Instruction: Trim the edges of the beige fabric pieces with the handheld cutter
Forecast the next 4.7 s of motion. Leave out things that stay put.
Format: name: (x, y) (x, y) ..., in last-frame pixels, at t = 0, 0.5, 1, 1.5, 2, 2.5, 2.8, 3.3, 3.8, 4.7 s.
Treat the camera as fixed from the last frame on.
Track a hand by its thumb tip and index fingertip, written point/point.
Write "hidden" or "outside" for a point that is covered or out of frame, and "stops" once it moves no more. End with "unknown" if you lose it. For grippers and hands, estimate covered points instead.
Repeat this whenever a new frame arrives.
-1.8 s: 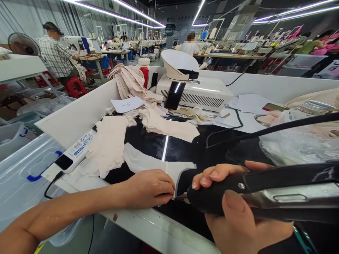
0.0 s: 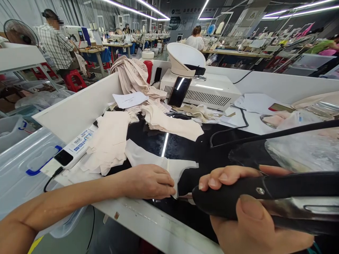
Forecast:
pale beige fabric piece: (163, 163) (162, 163) (161, 163) (161, 163) (162, 163) (159, 177) (141, 164) (138, 162) stops
black corded handheld cutter: (283, 201) (290, 202) (287, 197) (289, 196) (285, 199) outside (311, 178) (293, 173) (291, 172) (305, 174)
left hand: (172, 195)/(173, 194) (172, 196)/(173, 194) (172, 194)/(173, 194) (173, 195)/(174, 195) (172, 196)/(174, 192) (166, 214)/(166, 210) (188, 196)/(188, 194) (183, 191)/(184, 187) (182, 190)/(184, 186) (186, 190)/(185, 186)
right hand: (235, 181)/(259, 166) (237, 177)/(268, 166) (234, 179)/(259, 165) (231, 177)/(258, 166) (229, 181)/(253, 168) (267, 164)/(307, 164) (259, 160)/(288, 157) (242, 159)/(274, 163) (244, 157)/(275, 159) (247, 159)/(278, 162)

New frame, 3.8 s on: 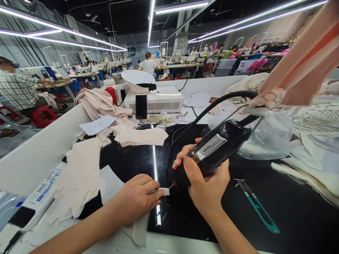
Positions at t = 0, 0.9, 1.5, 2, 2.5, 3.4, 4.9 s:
pale beige fabric piece: (115, 185) (115, 186) (115, 186) (115, 187) (115, 186) (116, 187) (142, 222)
black corded handheld cutter: (214, 151) (220, 150) (216, 153) (212, 151) (216, 157) (225, 161) (220, 153)
right hand: (179, 152)/(197, 146) (182, 152)/(199, 148) (179, 153)/(198, 149) (179, 153)/(197, 149) (180, 158)/(200, 151) (184, 161)/(205, 151) (182, 154)/(201, 146)

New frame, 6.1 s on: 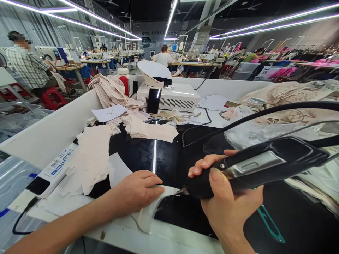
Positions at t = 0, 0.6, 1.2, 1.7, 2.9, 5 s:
pale beige fabric piece: (147, 210) (147, 211) (137, 180) (136, 181) (137, 182) hidden
black corded handheld cutter: (255, 167) (257, 172) (271, 200) (271, 212) (224, 160) hidden
left hand: (160, 193)/(163, 191) (151, 190)/(163, 186) (144, 196)/(158, 194) (169, 229)/(165, 197) (168, 244)/(166, 200) unknown
right hand: (205, 160)/(224, 153) (206, 162)/(226, 157) (213, 180)/(238, 172) (214, 188)/(238, 181) (185, 155)/(203, 149) unknown

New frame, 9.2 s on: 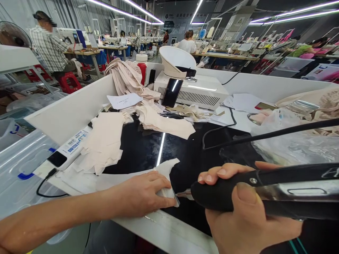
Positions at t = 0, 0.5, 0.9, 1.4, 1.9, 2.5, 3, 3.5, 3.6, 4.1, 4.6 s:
pale beige fabric piece: (154, 173) (153, 173) (153, 172) (163, 192) (156, 207) (155, 206) (160, 210) (158, 211) (159, 205) (155, 200) (154, 202)
black corded handheld cutter: (278, 192) (275, 189) (265, 180) (278, 200) (291, 205) (270, 191) (257, 177) (260, 182) (262, 181) (273, 185) (273, 180)
left hand: (166, 199)/(175, 203) (165, 199)/(175, 203) (165, 197)/(174, 202) (169, 220)/(172, 210) (161, 200)/(165, 195) (164, 202)/(169, 198) (166, 207)/(168, 199) (169, 193)/(169, 188) (167, 185)/(170, 185) (158, 186)/(163, 183) (153, 200)/(161, 188)
right hand: (226, 169)/(259, 165) (223, 166)/(256, 163) (218, 159)/(248, 156) (222, 176)/(251, 169) (229, 181)/(249, 172) (219, 168)/(248, 164) (211, 159)/(238, 155) (213, 163)/(239, 159) (212, 163)/(239, 159) (214, 167)/(238, 163) (208, 161)/(236, 161)

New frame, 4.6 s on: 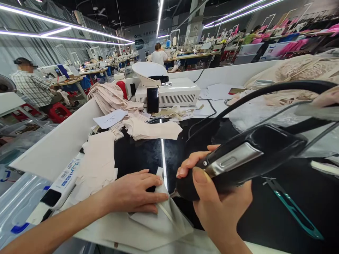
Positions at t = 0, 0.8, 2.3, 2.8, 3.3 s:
pale beige fabric piece: (162, 215) (160, 217) (148, 207) (150, 205) (165, 224)
black corded handheld cutter: (238, 162) (217, 150) (243, 127) stops
green thread snips: (294, 210) (294, 210) hidden (262, 189) (282, 199)
left hand: (160, 214)/(165, 198) (161, 214)/(167, 196) (157, 176)/(156, 182) (163, 189)/(160, 188) (182, 220)/(174, 218)
right hand: (187, 159)/(210, 152) (178, 151)/(195, 146) (232, 173)/(228, 152) (268, 196)/(256, 188) (278, 206)/(268, 204)

